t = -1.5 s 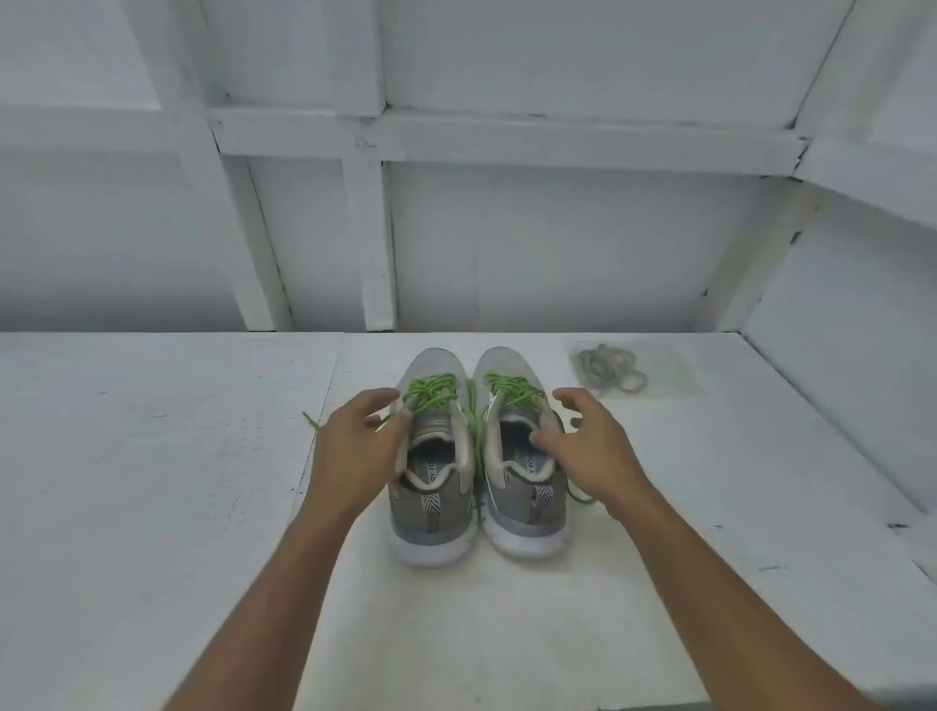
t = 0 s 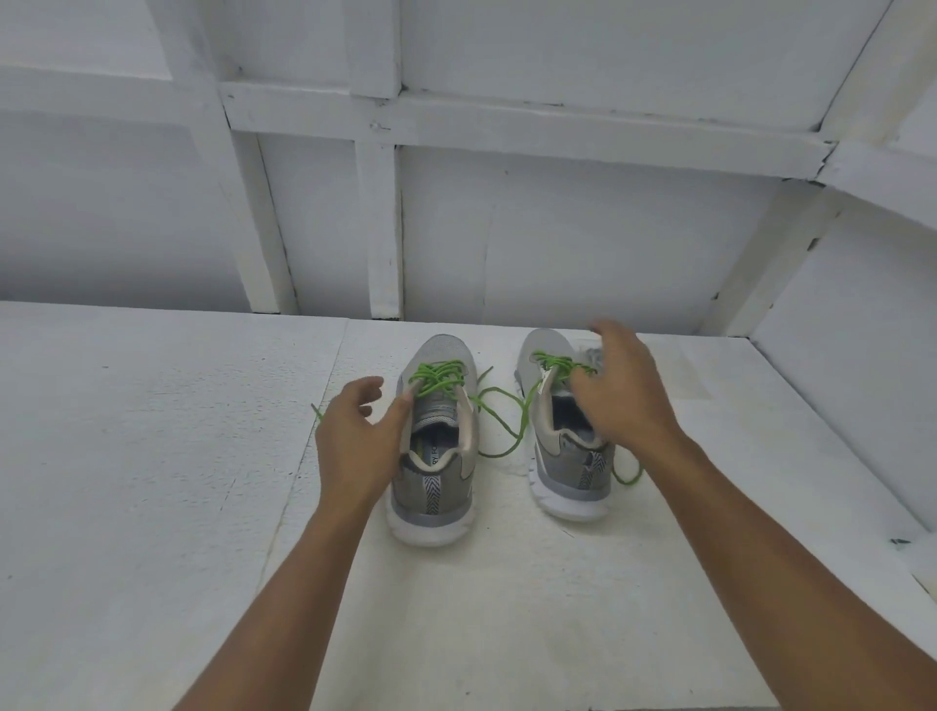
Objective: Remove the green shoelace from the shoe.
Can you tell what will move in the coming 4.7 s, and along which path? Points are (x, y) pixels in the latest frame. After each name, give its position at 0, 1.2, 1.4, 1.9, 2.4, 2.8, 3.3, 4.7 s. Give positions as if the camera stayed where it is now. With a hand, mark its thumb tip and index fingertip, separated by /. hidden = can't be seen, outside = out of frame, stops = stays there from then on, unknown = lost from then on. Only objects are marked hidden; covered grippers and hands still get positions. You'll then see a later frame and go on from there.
left hand: (404, 386)/(383, 379) (401, 380)/(405, 389) (403, 380)/(405, 388) (403, 381)/(405, 389) (405, 380)/(405, 388) (422, 374)/(421, 359) (450, 388)/(446, 385) (470, 398)/(468, 382)
right hand: (578, 367)/(587, 325) (428, 391)/(425, 381) (482, 336)/(478, 339) (436, 378)/(431, 381) (523, 337)/(511, 334) (458, 394)/(478, 417) (481, 400)/(479, 427) (481, 404)/(476, 426)

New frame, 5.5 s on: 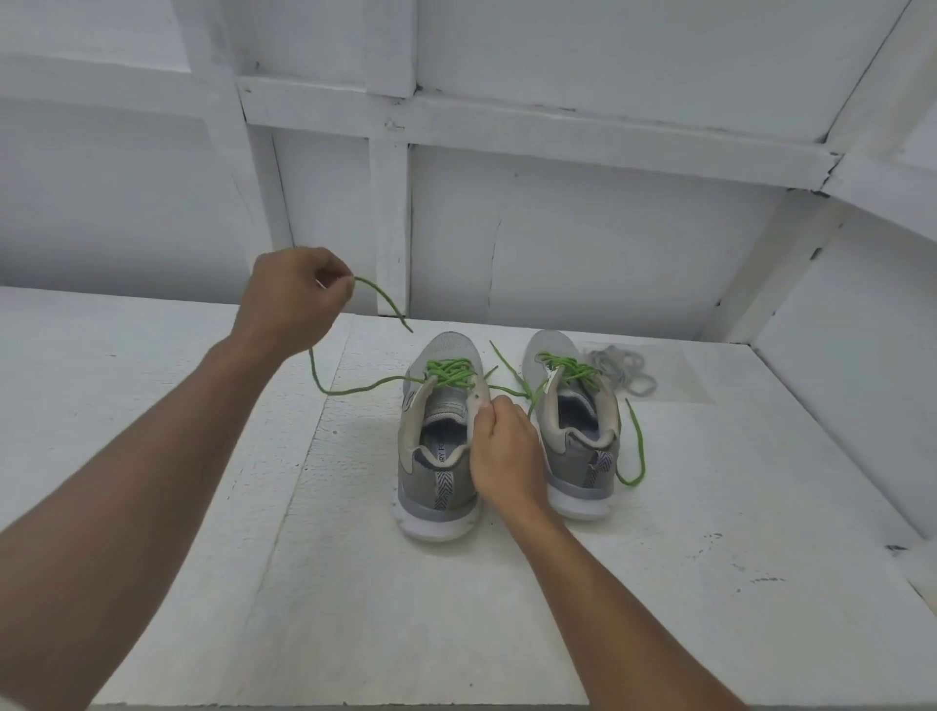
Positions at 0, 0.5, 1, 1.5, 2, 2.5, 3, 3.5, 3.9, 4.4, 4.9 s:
left hand: (348, 273)/(348, 270) (408, 356)/(409, 359) (411, 373)/(420, 375) (403, 375)/(412, 376) (404, 375)/(411, 374) (404, 374)/(413, 376) (403, 375)/(414, 376) (404, 377)/(409, 375) (404, 377)/(411, 376) (407, 376)/(412, 375) (411, 371)/(409, 361)
right hand: (491, 400)/(483, 420) (486, 399)/(484, 418) (434, 378)/(430, 366) (495, 342)/(491, 318) (499, 319)/(490, 325) (455, 363)/(447, 365) (431, 372)/(423, 363) (503, 330)/(491, 327) (529, 293)/(518, 297) (547, 283)/(545, 288) (508, 356)/(516, 363)

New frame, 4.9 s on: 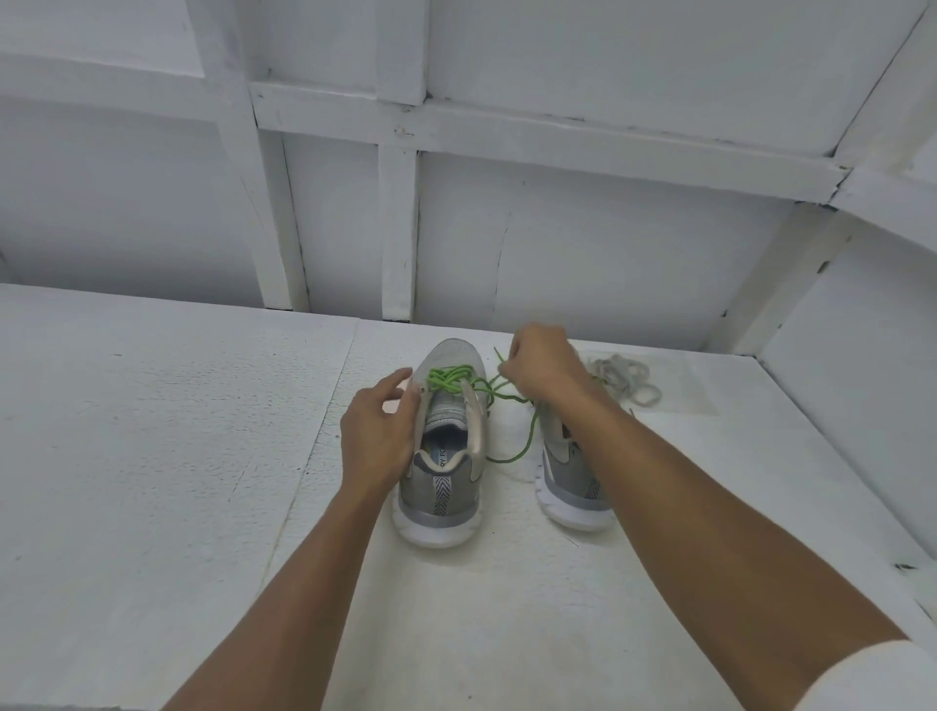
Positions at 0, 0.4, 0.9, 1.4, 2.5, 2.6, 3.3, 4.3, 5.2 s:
green shoelace: (458, 381) (457, 379) (453, 376) (470, 379) (447, 378) (446, 378) (451, 378) (449, 375) (436, 378)
left hand: (415, 377)/(413, 366) (442, 378)/(455, 367) (418, 347)/(411, 351) (466, 366)/(459, 364) (368, 274)/(371, 280) (369, 293)/(374, 292) (441, 377)/(414, 390) (409, 378)/(408, 410) (409, 379)/(410, 413)
right hand: (512, 364)/(520, 371) (467, 387)/(489, 414) (489, 383)/(481, 421) (492, 385)/(482, 416) (494, 387)/(485, 418) (494, 387)/(486, 418) (486, 383)/(481, 416) (483, 350)/(476, 342) (448, 379)/(435, 367)

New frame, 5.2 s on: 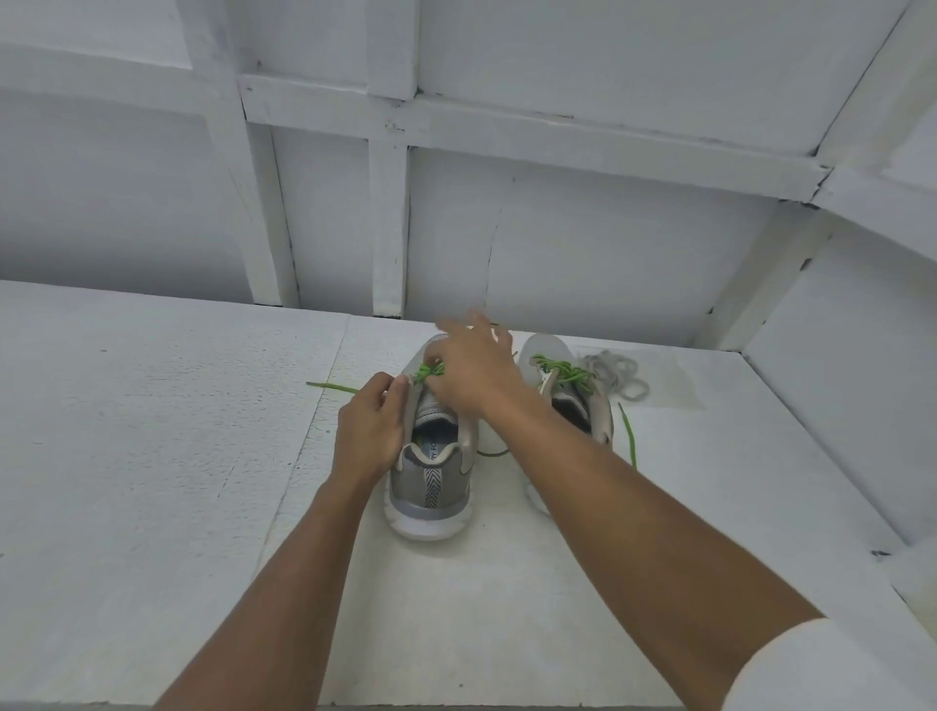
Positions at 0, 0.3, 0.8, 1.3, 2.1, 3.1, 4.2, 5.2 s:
green shoelace: (427, 372) (445, 371) (427, 373) (447, 370) (448, 374) (443, 370) (465, 376) (464, 380)
left hand: (400, 373)/(401, 407) (401, 373)/(404, 403) (400, 373)/(403, 406) (402, 373)/(405, 405) (405, 371)/(406, 395) (403, 336)/(394, 340) (466, 379)/(470, 359) (457, 365)/(463, 365)
right hand: (439, 373)/(426, 362) (481, 318)/(474, 326) (460, 366)/(447, 364) (513, 327)/(503, 310) (493, 364)/(483, 367) (486, 376)/(474, 402) stops

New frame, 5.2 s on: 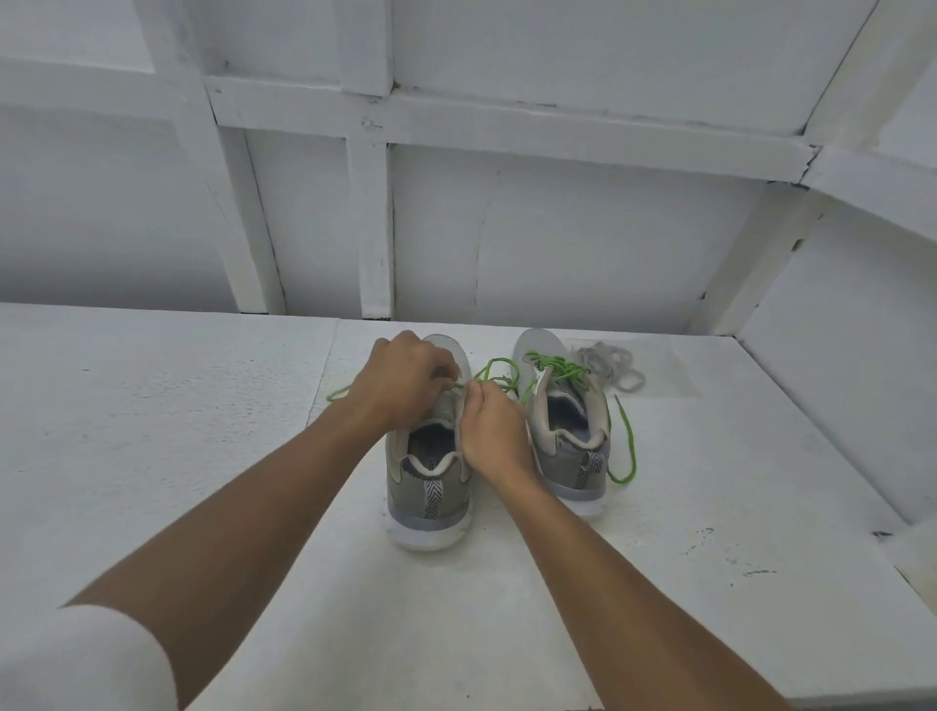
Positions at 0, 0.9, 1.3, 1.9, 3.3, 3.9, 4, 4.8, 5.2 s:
green shoelace: (457, 383) (422, 373) (425, 375) (437, 374) (442, 372) (443, 372) (443, 372) (418, 384) (442, 372)
left hand: (449, 367)/(455, 367) (286, 296)/(298, 295) (333, 449)/(334, 464) (420, 368)/(416, 365) (384, 379)/(402, 379) (384, 379)/(402, 377) (384, 379)/(402, 379) (382, 381)/(404, 387) (382, 380)/(400, 379)
right hand: (478, 377)/(471, 401) (475, 377)/(469, 401) (476, 377)/(470, 400) (448, 371)/(457, 364) (481, 316)/(474, 301) (478, 300)/(475, 296) (469, 316)/(465, 287) (429, 377)/(421, 371) (491, 317)/(469, 306)

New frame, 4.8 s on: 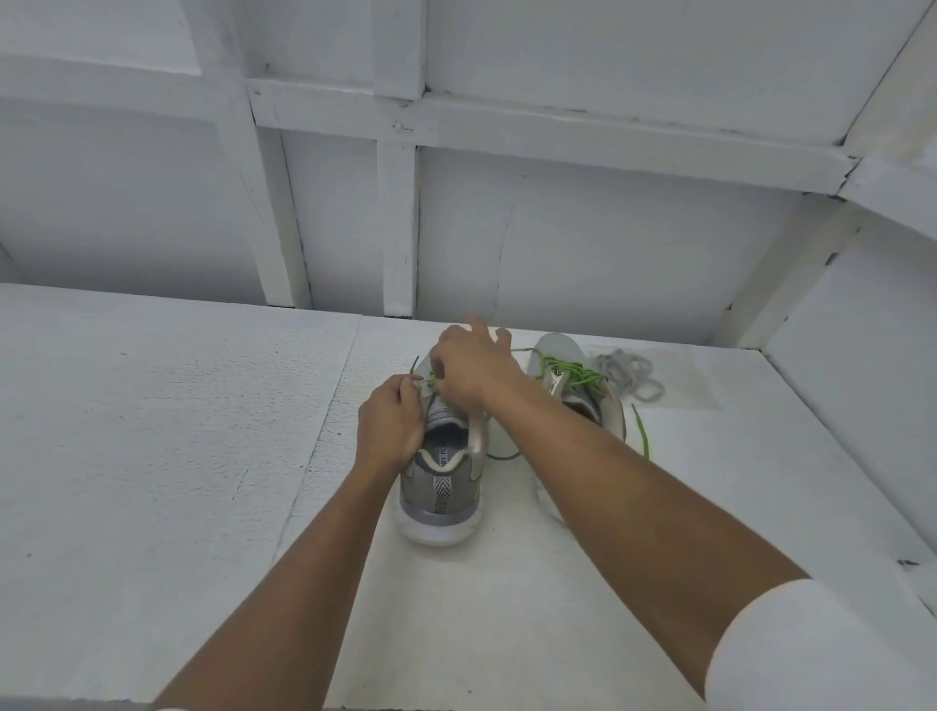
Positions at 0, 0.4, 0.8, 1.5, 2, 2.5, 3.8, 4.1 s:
green shoelace: (435, 383) (459, 372) (467, 363) (439, 376) (461, 374) (461, 376) (453, 372) (483, 376)
left hand: (401, 378)/(421, 385) (401, 377)/(418, 377) (401, 377)/(420, 381) (400, 378)/(420, 384) (401, 377)/(418, 379) (404, 375)/(423, 388) (417, 336)/(410, 342) (471, 376)/(465, 376)
right hand: (446, 376)/(439, 370) (510, 320)/(489, 308) (558, 278)/(546, 265) (443, 375)/(437, 373) (491, 338)/(479, 340) (512, 376)/(503, 369) (503, 384)/(493, 406) (503, 386)/(493, 409)

